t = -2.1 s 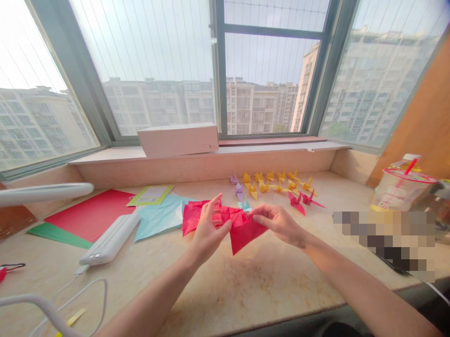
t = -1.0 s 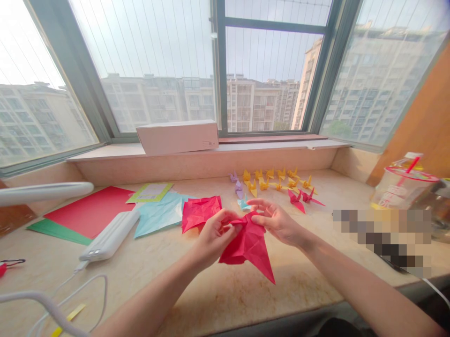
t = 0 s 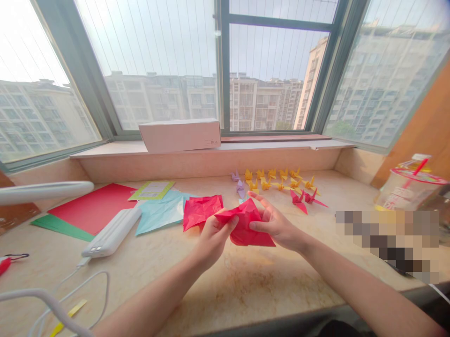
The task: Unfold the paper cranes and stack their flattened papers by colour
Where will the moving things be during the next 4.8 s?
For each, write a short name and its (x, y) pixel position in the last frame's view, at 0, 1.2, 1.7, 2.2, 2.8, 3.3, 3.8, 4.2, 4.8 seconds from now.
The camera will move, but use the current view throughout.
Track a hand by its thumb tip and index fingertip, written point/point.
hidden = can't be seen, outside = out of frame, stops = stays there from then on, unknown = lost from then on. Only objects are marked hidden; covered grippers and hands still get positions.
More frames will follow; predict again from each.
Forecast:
creased red origami paper: (246, 225) (236, 216) (205, 204) (207, 210) (202, 210) stops
red paper crane: (298, 200) (298, 200) (298, 200) (298, 200) (300, 198) (262, 202) (239, 222) (235, 215) (242, 223)
left hand: (239, 218)/(243, 223) (224, 203)/(219, 205) (196, 191)/(191, 191) (213, 214)/(215, 209) (215, 211)/(218, 206) (235, 222)/(237, 211) (237, 220)/(236, 227) (230, 212)/(229, 219) (239, 222)/(238, 225)
right hand: (253, 225)/(249, 193) (249, 214)/(253, 191) (260, 204)/(259, 194) (263, 203)/(261, 198) (300, 197)/(302, 197) (270, 200)/(269, 202) (257, 218)/(257, 219) (256, 217)/(255, 219) (249, 228)/(243, 223)

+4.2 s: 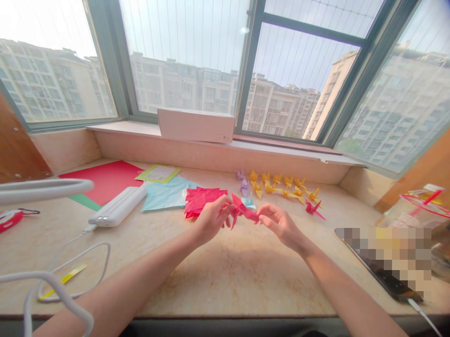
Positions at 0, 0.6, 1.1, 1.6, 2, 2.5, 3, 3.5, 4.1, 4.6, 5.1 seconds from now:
red paper crane: (241, 210) (247, 219) (247, 218) (251, 218) (245, 220) (256, 211) (248, 208) (252, 207) (253, 207) (253, 214) (251, 208)
left hand: (235, 206)/(233, 213) (242, 217)/(240, 220) (243, 214)/(239, 216) (242, 211)/(241, 212) (243, 216)/(242, 217) (239, 207)/(239, 205) (251, 216)/(248, 224) (247, 221)/(246, 221) (247, 222)/(249, 213) (247, 214)/(249, 221) (247, 215)/(245, 211)
right hand: (260, 215)/(258, 218) (251, 225)/(245, 219) (254, 218)/(248, 217) (255, 220)/(250, 219) (248, 223)/(245, 218) (261, 212)/(254, 210) (256, 218)/(250, 213) (261, 210)/(255, 208) (267, 207)/(263, 205) (263, 213)/(256, 208) (260, 212)/(257, 211)

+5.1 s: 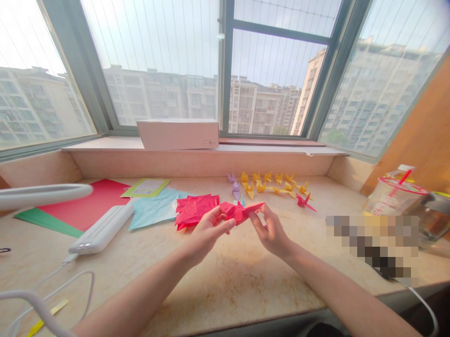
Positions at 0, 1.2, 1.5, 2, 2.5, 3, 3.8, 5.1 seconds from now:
red paper crane: (238, 213) (236, 223) (233, 222) (236, 221) (238, 222) (244, 227) (236, 226) (238, 216)
left hand: (237, 220)/(236, 216) (234, 223)/(233, 213) (238, 220)/(234, 215) (236, 215)/(231, 213) (231, 213)/(227, 204) (236, 216)/(236, 215) (230, 209)/(225, 215) (239, 230)/(235, 219)
right hand: (251, 214)/(248, 214) (250, 215)/(245, 211) (249, 222)/(254, 217) (251, 212)/(252, 204) (247, 218)/(243, 221) (251, 213)/(250, 212) (249, 213)/(242, 215) (257, 204)/(255, 203)

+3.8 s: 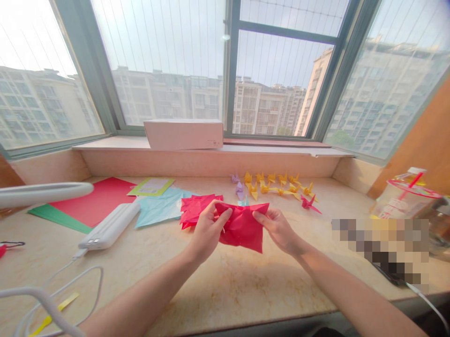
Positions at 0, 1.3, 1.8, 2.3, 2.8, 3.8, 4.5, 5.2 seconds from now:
red paper crane: (243, 226) (246, 216) (255, 225) (249, 210) (245, 201) (212, 207) stops
red paper crane: (307, 204) (307, 204) (307, 204) (307, 204) (307, 204) (307, 204) (304, 202) (242, 223)
left hand: (235, 209)/(229, 214) (243, 230)/(239, 219) (245, 227)/(248, 220) (231, 206)/(227, 207) (225, 203)/(220, 207) (213, 217)/(217, 214) (217, 208)/(219, 206) (237, 225)/(234, 225)
right hand: (254, 214)/(246, 215) (262, 205)/(260, 204) (262, 203)/(261, 196) (260, 204)/(256, 205) (253, 213)/(249, 217) (275, 199)/(271, 199) (308, 197)/(306, 189) (253, 220)/(246, 214)

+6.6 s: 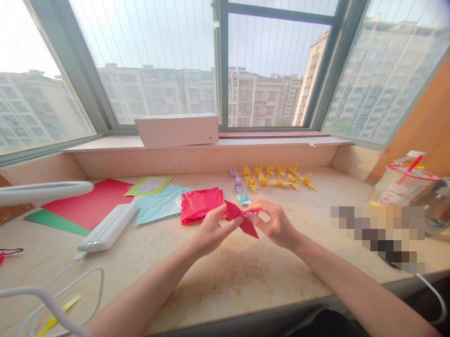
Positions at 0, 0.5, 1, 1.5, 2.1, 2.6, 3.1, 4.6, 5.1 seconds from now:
red paper crane: (240, 218) (250, 217) (242, 219) (245, 212) (236, 205) (239, 198) (234, 209) (238, 217) (240, 220)
left hand: (242, 218)/(242, 219) (243, 224)/(244, 223) (240, 216)/(244, 217) (236, 213)/(244, 210) (229, 206)/(233, 212) (239, 218)/(243, 211) (241, 213)/(236, 214) (242, 216)/(240, 219) (243, 218)/(244, 215)
right hand: (249, 216)/(244, 215) (252, 209)/(245, 202) (249, 217)/(245, 216) (254, 207)/(253, 204) (253, 203)/(248, 192) (247, 212)/(240, 205) (250, 219)/(239, 211) (250, 209)/(249, 191) (253, 205)/(259, 202)

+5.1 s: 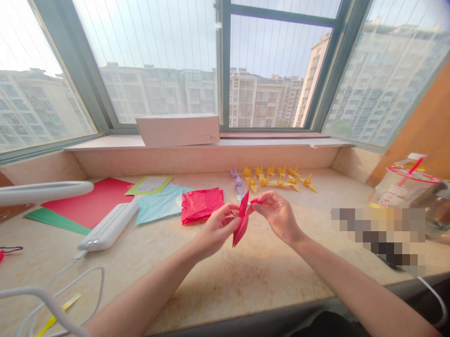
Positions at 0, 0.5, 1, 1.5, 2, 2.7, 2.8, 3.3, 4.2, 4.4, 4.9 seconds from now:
red paper crane: (241, 220) (239, 210) (242, 204) (237, 202) (238, 207) (236, 209) (238, 209) (241, 207) (241, 217) stops
left hand: (244, 218)/(244, 215) (241, 215)/(239, 208) (244, 217)/(242, 211) (242, 216)/(241, 215) (237, 216)/(237, 215) (236, 222)/(244, 222) (236, 223)/(243, 223) (242, 221)/(238, 211) (242, 223)/(240, 222) (242, 221)/(239, 219) (239, 220)/(242, 221)
right hand: (254, 206)/(260, 203) (245, 218)/(246, 212) (245, 217)/(244, 214) (241, 222)/(241, 215) (246, 217)/(246, 218) (242, 225)/(237, 213) (242, 225)/(238, 215) (247, 215)/(247, 215) (252, 232)/(243, 227) (247, 230)/(244, 227) (254, 219)/(248, 219)

